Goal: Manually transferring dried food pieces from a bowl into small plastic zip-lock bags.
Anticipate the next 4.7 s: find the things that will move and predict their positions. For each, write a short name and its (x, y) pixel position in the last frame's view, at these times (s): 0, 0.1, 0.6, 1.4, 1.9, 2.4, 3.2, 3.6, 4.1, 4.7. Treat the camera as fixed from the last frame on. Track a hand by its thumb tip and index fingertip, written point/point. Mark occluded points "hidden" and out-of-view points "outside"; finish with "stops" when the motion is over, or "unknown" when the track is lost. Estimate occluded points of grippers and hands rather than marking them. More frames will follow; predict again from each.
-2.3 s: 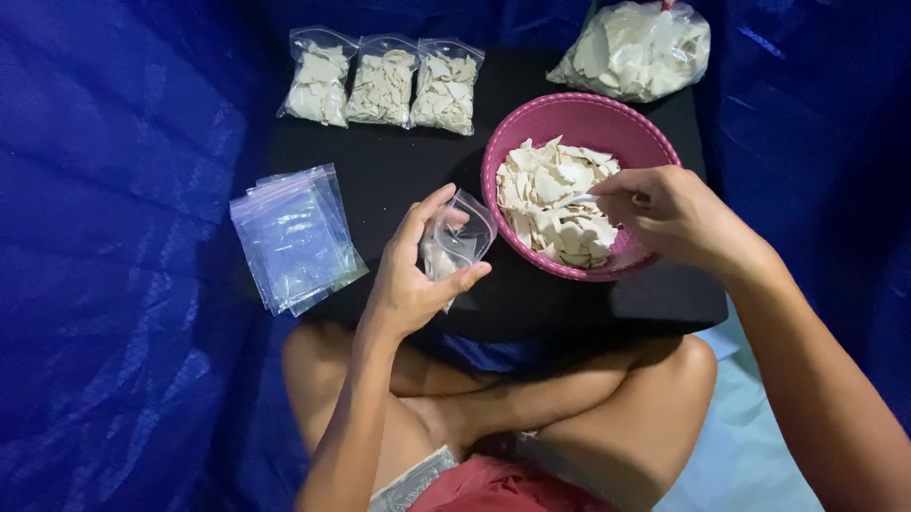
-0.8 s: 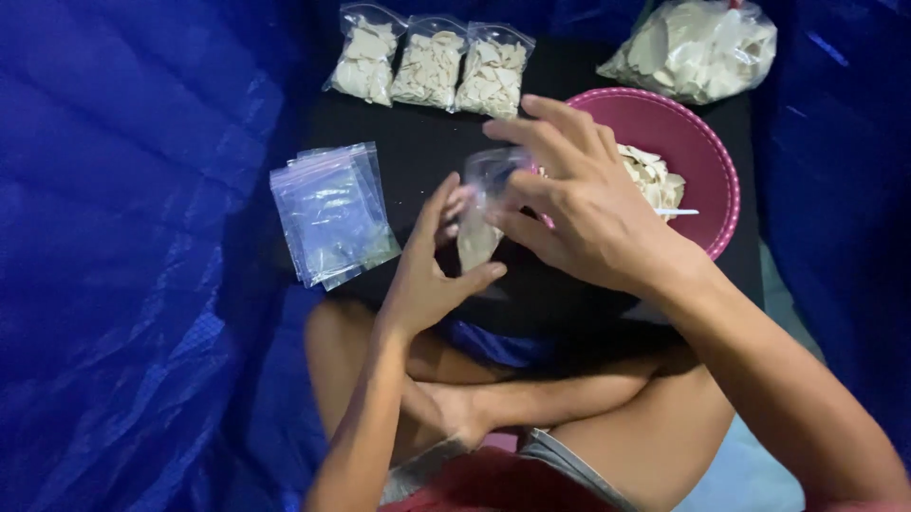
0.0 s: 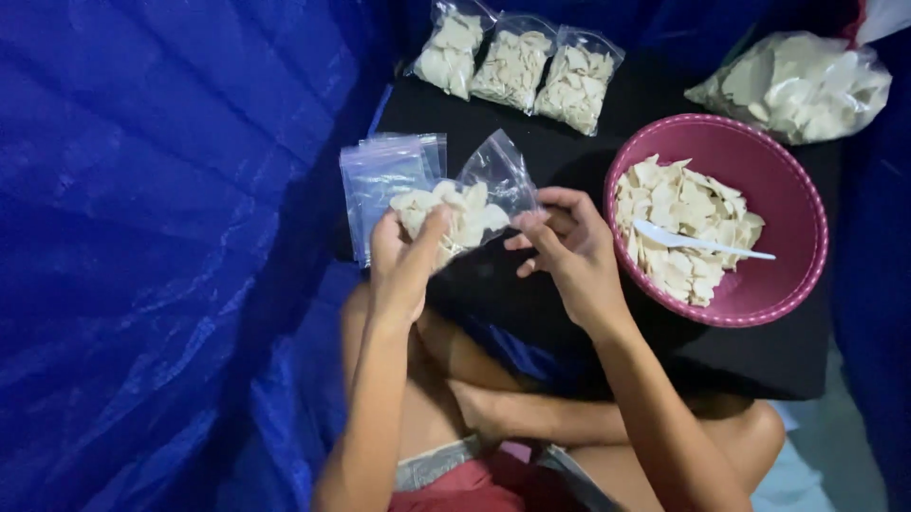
small clear zip-lock bag partly filled with dried chips: (463, 206) (465, 216) (510, 221) (513, 207) (512, 229) (522, 230) (532, 241) (548, 209) (473, 224) (475, 238)
left hand: (453, 209)/(430, 202) (459, 217)/(440, 211) (507, 252)/(494, 205) (501, 222)/(505, 219) (487, 230)/(504, 207) (541, 249)/(512, 217) (527, 241)/(533, 227) (516, 237)/(522, 208) (476, 237)/(455, 227) (430, 222)/(436, 219)
right hand: (523, 219)/(538, 195) (530, 217)/(535, 201) (560, 175)/(576, 148) (555, 252)/(561, 215) (554, 261)/(556, 231) (559, 271)/(561, 244) (563, 243)/(555, 218) (518, 257)/(550, 199) (547, 239)/(550, 192) (532, 227)/(524, 225)

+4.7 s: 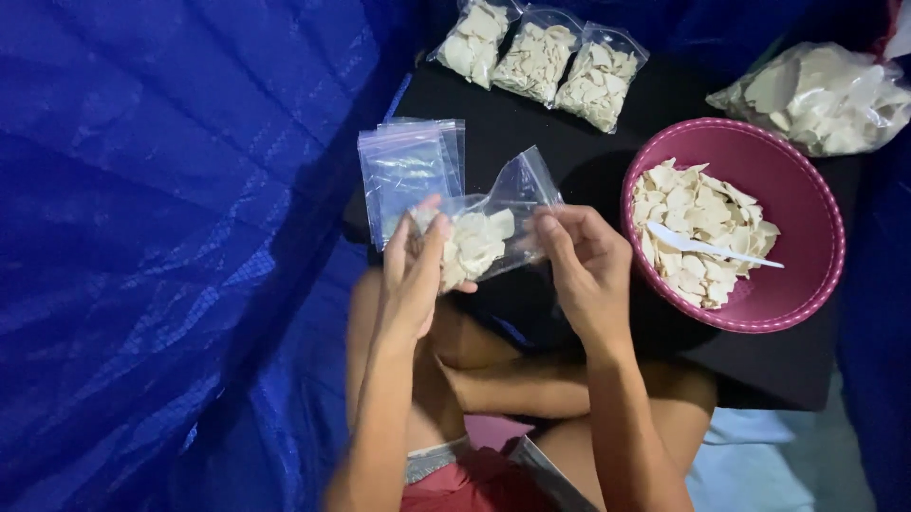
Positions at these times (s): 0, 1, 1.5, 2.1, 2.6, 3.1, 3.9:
small clear zip-lock bag partly filled with dried chips: (484, 230) (528, 189) (499, 211) (517, 189) (500, 225) (486, 246) (516, 243)
left hand: (440, 211)/(446, 210) (487, 219)/(488, 204) (480, 219)/(486, 214) (517, 238)/(519, 230) (439, 229)/(458, 218) (453, 228)/(452, 221) (441, 213)/(446, 179)
right hand: (543, 223)/(535, 221) (525, 222)/(522, 198) (543, 224)/(531, 208) (495, 260)/(527, 194) (525, 250)/(573, 187) (557, 252)/(534, 255) (590, 231)/(572, 249)

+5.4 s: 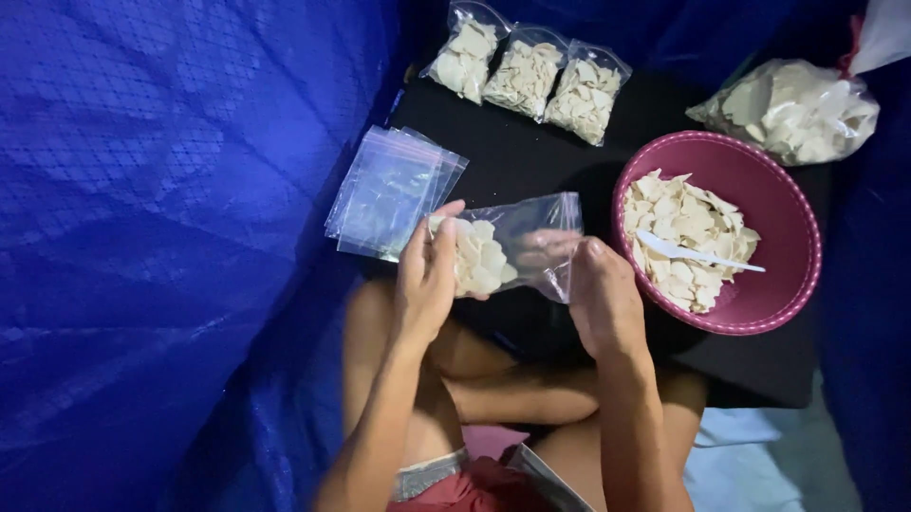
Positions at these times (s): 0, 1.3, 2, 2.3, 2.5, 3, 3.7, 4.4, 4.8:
small clear zip-lock bag partly filled with dried chips: (505, 250) (507, 261) (514, 244) (516, 240) (516, 237) (569, 242) stops
white plastic spoon: (689, 253) (689, 253) (689, 253) (689, 253) (689, 253) (686, 263) (691, 218) (719, 257) (709, 263)
left hand: (450, 227)/(464, 205) (472, 216)/(479, 206) (483, 208)/(473, 181) (477, 212)/(465, 180) (498, 256)/(494, 181) (585, 269)/(597, 200) (586, 258)/(595, 202) stops
right hand: (593, 237)/(556, 258) (555, 267)/(531, 258) (560, 264)/(546, 207) (552, 277)/(556, 211) (542, 279)/(549, 218) (712, 281)/(712, 246) (701, 240)/(675, 221) (744, 273)/(746, 268) (736, 278)/(722, 282)

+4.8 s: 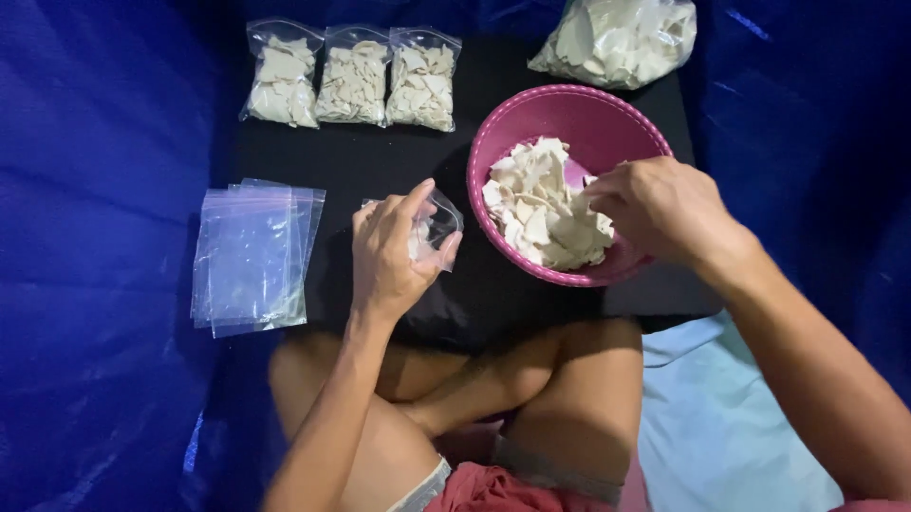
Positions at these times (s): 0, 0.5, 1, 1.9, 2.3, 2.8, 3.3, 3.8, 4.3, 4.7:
small clear zip-lock bag partly filled with dried chips: (427, 232) (428, 233) (428, 230) (427, 229) (427, 228) (426, 231) (428, 225) (427, 224) (430, 218) (409, 205)
white plastic spoon: (576, 192) (572, 196) (567, 201) (559, 180) (537, 181) (485, 201) (579, 141) (549, 154) (480, 196) (549, 169)
left hand: (459, 232)/(433, 181) (461, 233)/(433, 180) (461, 230)/(432, 179) (460, 230)/(429, 176) (459, 229)/(428, 177) (459, 233)/(426, 175) (455, 229)/(427, 175) (456, 229)/(425, 175) (467, 229)/(434, 172) (418, 210)/(400, 158)
right hand: (603, 198)/(595, 205) (565, 217)/(563, 221) (594, 208)/(577, 205) (585, 193)/(573, 186) (554, 197)/(546, 187) (515, 219)/(501, 206) (609, 149)/(599, 140) (563, 174)/(557, 162) (521, 201)/(531, 205) (569, 172)/(564, 140)

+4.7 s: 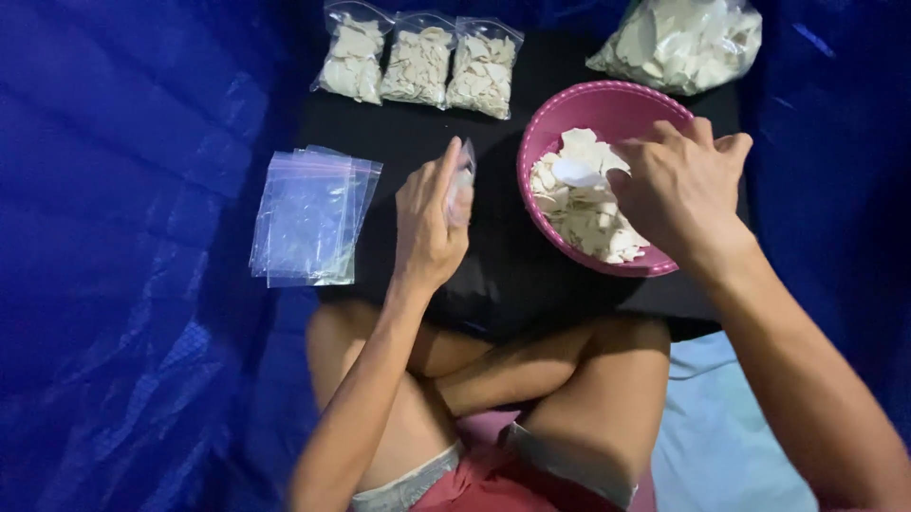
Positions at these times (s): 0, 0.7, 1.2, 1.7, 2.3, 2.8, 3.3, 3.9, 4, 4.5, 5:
small clear zip-lock bag partly filled with dried chips: (460, 189) (431, 169) (389, 219) (384, 226) (405, 225) (409, 226) (386, 206) (446, 227) (447, 231) (426, 213) (453, 203)
left hand: (467, 195)/(457, 141) (406, 216)/(400, 192) (353, 218)/(340, 235) (366, 228)/(340, 209) (397, 258)/(391, 256) (397, 252)/(403, 241) (380, 252)/(369, 232) (404, 258)/(378, 215) (387, 254)/(392, 209) (393, 223)/(371, 198) (424, 214)/(393, 181)
right hand: (620, 175)/(620, 143) (444, 177)/(442, 186) (440, 202)/(438, 201) (441, 202)/(438, 214) (427, 180)/(428, 188) (416, 179)/(416, 186) (446, 182)/(440, 142) (453, 202)/(430, 159) (446, 206)/(413, 170) (476, 211)/(462, 174) (470, 240)/(474, 174)

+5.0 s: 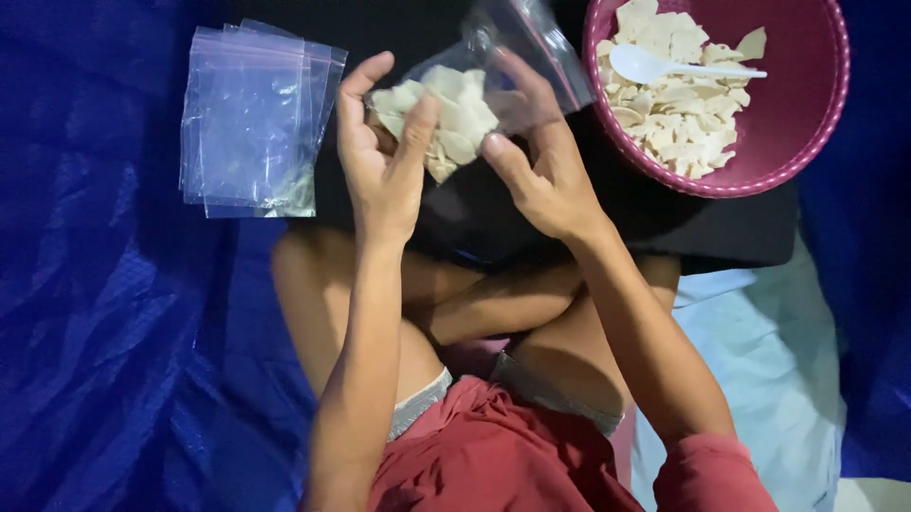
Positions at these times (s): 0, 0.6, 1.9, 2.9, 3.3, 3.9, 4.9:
small clear zip-lock bag partly filled with dried chips: (470, 97) (462, 108) (435, 101) (442, 63) (419, 93) (453, 126) (438, 119)
left hand: (433, 111)/(392, 63) (455, 155)/(442, 115) (440, 63)/(419, 58) (422, 151)/(384, 86) (420, 139)/(409, 100) (436, 142)/(410, 92) (426, 140)/(370, 72)
right hand: (489, 147)/(499, 56) (475, 116)/(471, 50) (441, 167)/(446, 104) (458, 126)/(445, 119) (480, 135)/(474, 82) (514, 132)/(511, 98) (511, 132)/(488, 154)

